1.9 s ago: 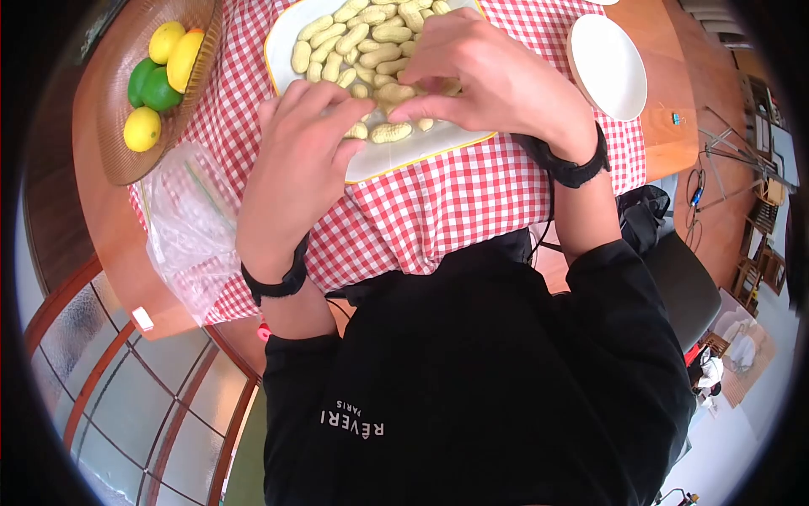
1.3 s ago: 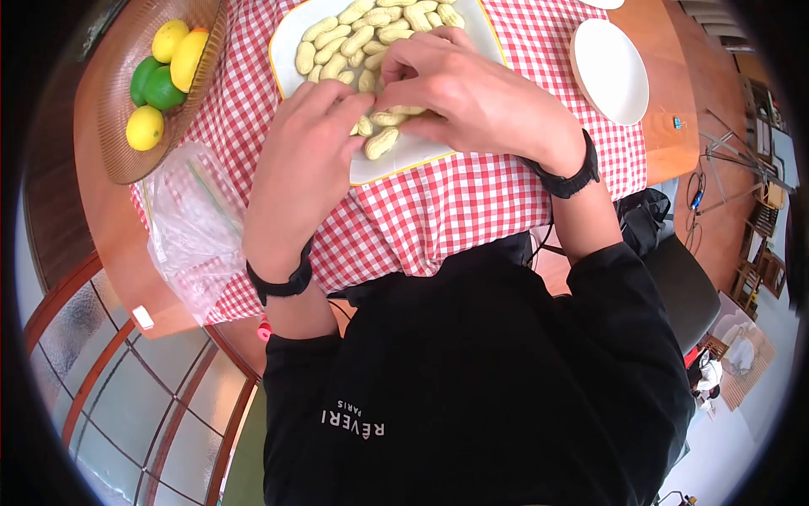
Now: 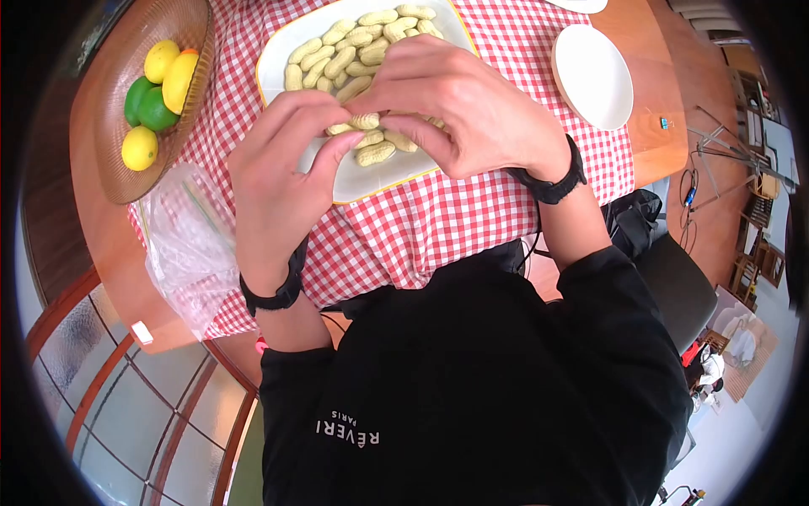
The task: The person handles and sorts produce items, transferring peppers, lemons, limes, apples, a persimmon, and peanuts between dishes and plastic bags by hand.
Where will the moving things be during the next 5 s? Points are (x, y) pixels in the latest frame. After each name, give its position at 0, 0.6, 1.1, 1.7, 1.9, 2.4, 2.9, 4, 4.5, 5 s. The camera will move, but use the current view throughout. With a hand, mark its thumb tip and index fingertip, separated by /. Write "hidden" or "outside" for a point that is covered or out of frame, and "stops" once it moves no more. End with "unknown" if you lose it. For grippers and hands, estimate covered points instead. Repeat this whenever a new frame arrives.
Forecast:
plump peanut in shell: (364, 121) (346, 129) (353, 117) (353, 114) (354, 112) (362, 108) stops
small peanut in shell: hidden (367, 109) (384, 96) (395, 95) (388, 99) (392, 92) (393, 94) (396, 106) stops
left hand: (349, 133)/(339, 117) (331, 128)/(335, 117) (338, 136)/(340, 111) (333, 127)/(339, 105) (333, 125)/(338, 102) (335, 130)/(347, 107) (344, 134)/(346, 108) (340, 132)/(346, 115) (326, 137)/(341, 128) (330, 124)/(335, 112)
right hand: (389, 129)/(355, 111) (380, 120)/(365, 104) (393, 103)/(375, 92) (383, 123)/(384, 96) (373, 129)/(377, 93) (379, 122)/(376, 93) (376, 112)/(368, 86) (379, 121)/(372, 102) stops

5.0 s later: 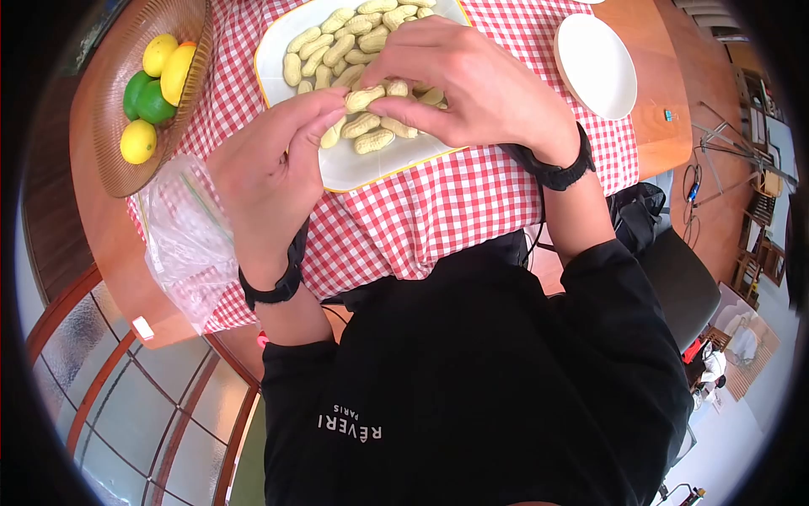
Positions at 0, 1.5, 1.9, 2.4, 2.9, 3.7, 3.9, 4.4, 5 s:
small peanut in shell: (397, 89) (396, 94) (397, 90) (386, 90) (400, 83) (386, 76) (381, 82) (376, 92) (377, 87)
left hand: (328, 109)/(333, 97) (346, 127)/(346, 96) (340, 121)/(349, 93) (342, 113)/(344, 84) (361, 122)/(342, 98) (344, 115)/(336, 86) (348, 116)/(338, 90) (362, 127)/(344, 98) (366, 132)/(343, 104)
right hand: (381, 111)/(371, 87) (378, 109)/(378, 78) (380, 108)/(381, 77) (392, 87)/(363, 73) (404, 73)/(373, 66) (382, 95)/(362, 70) (378, 101)/(353, 74) (374, 119)/(357, 86) (371, 112)/(353, 88)

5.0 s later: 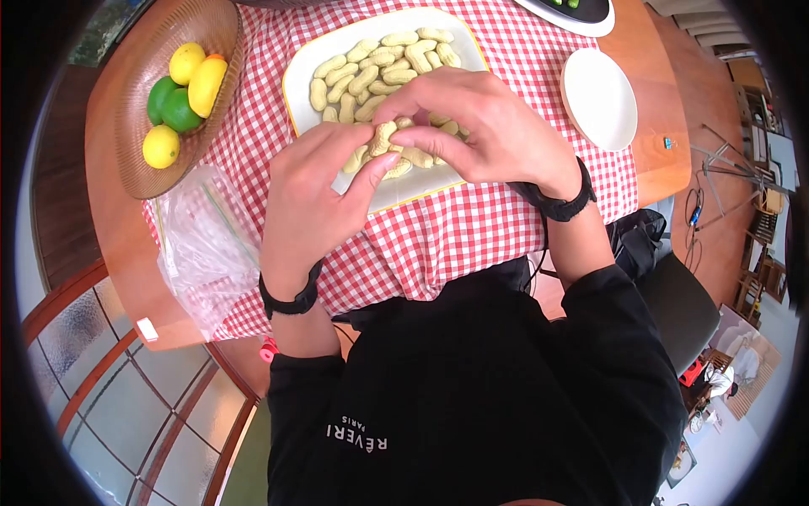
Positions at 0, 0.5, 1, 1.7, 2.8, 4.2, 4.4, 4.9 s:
plump peanut in shell: (382, 138) (384, 138) (390, 131) (395, 132) hidden (209, 221) stops
left hand: (389, 161)/(369, 134) (387, 163)/(374, 133) (377, 155)/(369, 129) (382, 163)/(379, 139) (258, 229)/(256, 215) (359, 143)/(375, 120) (362, 142)/(372, 119) (374, 142)/(374, 119)
right hand: (397, 146)/(382, 122) (402, 137)/(388, 121) (396, 150)/(377, 115) (391, 162)/(378, 118) (411, 133)/(389, 96) (424, 134)/(410, 113) (412, 137)/(394, 105) (409, 134)/(400, 110)

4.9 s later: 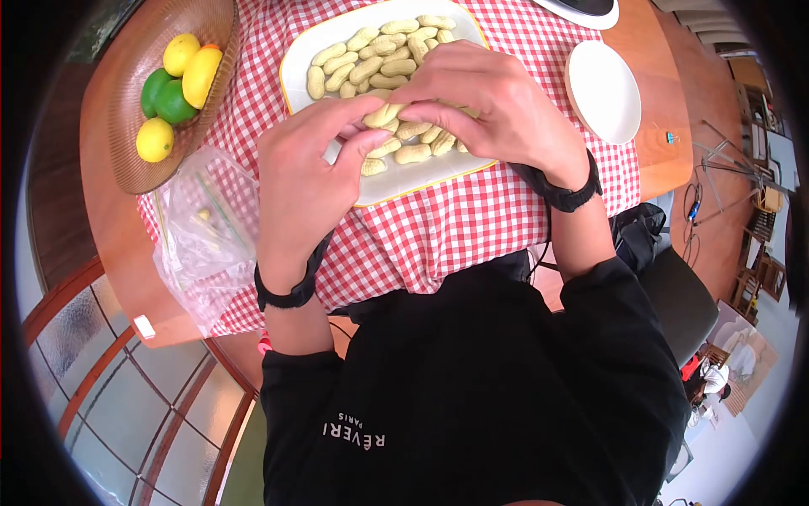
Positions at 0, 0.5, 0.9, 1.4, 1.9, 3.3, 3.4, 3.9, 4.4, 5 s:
long peanut in shell: (383, 115) (383, 115) (393, 117) (395, 123) (372, 113) (231, 194) stops
ridged peanut in shell: (370, 167) (370, 167) (370, 167) (370, 167) (370, 167) (390, 141) (390, 132) (391, 131) (406, 126) hidden
pale peanut in shell: (413, 154) (413, 154) (413, 154) (413, 154) (413, 154) (413, 154) (413, 154) (413, 154) (413, 154) (394, 154)
left hand: (375, 130)/(376, 107) (359, 125)/(372, 104) (368, 131)/(379, 110) (372, 131)/(371, 116) (352, 129)/(352, 111) (374, 151)/(396, 135) (376, 136)/(390, 122) (380, 142)/(386, 125) (352, 167)/(358, 144) (366, 172)/(378, 150)
right hand: (412, 122)/(403, 97) (455, 105)/(392, 77) (412, 131)/(410, 104) (416, 136)/(423, 113) (421, 133)/(426, 96) (426, 108)/(430, 99) (428, 105)/(430, 95) (411, 144)/(409, 119) (423, 125)/(414, 111) (427, 148)/(411, 128)

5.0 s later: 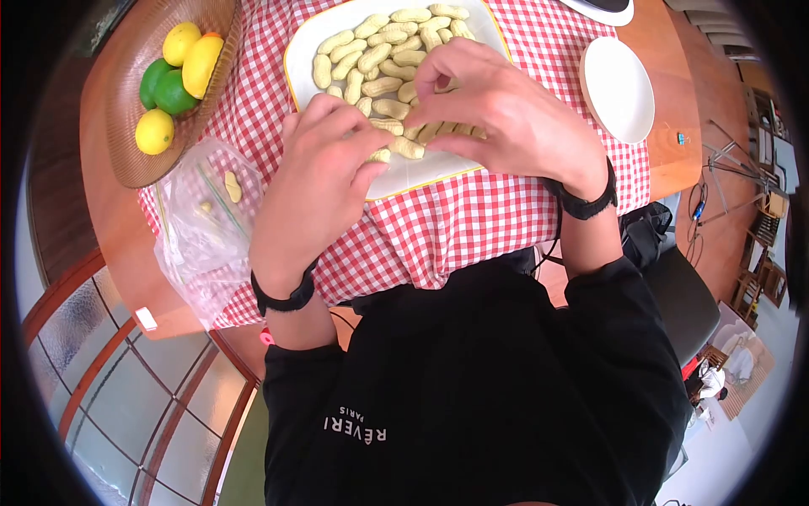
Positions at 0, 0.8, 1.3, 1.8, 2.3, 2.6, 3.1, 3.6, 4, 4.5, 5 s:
pale peanut in shell: (404, 148) (408, 138) (407, 125) (396, 111) (307, 143) (266, 163) (216, 191) stops
slender peanut in shell: hidden hidden hidden hidden (384, 155) (384, 155) (402, 132) (397, 111) (403, 114) (408, 108) (402, 111)
left hand: (374, 165)/(387, 143) (389, 150)/(388, 138) (390, 143)/(391, 119) (372, 129)/(381, 111) (229, 190)/(235, 167) (249, 193)/(255, 172) (381, 151)/(393, 126) (373, 125)/(375, 106) (392, 132)/(393, 105) (383, 121)/(385, 105) (389, 126)/(388, 99)
right hand: (439, 142)/(423, 121) (433, 145)/(425, 125) (428, 135)/(427, 110) (426, 145)/(427, 97) (453, 102)/(463, 83) (440, 96)/(453, 71) (437, 105)/(449, 81) (418, 135)/(413, 96) (428, 111)/(415, 89) (422, 116)/(412, 87) (414, 129)/(423, 100)

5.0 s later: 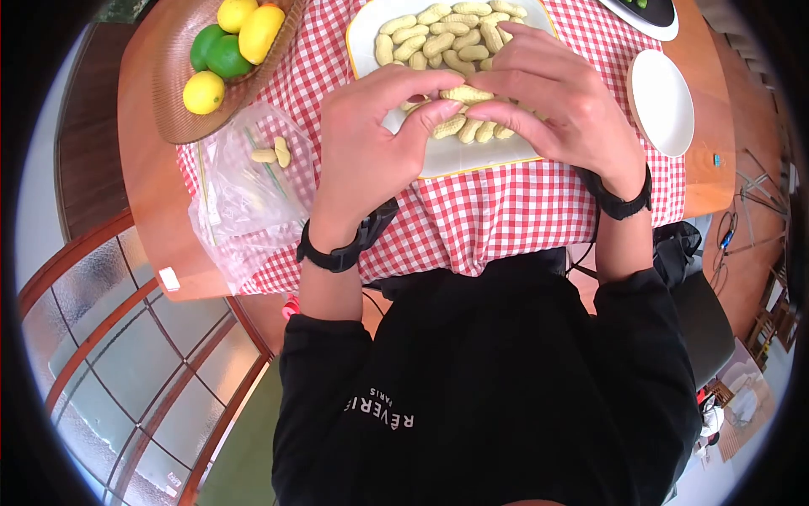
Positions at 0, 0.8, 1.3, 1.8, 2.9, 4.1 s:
left hand: (450, 107)/(452, 81) (444, 109)/(447, 84) (452, 114)/(464, 94) (446, 106)/(462, 85) (449, 106)/(459, 86) (440, 143)/(452, 114)
right hand: (476, 113)/(486, 86) (478, 115)/(489, 85) (487, 118)/(473, 90) (492, 108)/(476, 82) (486, 106)/(473, 80) (489, 121)/(518, 106)

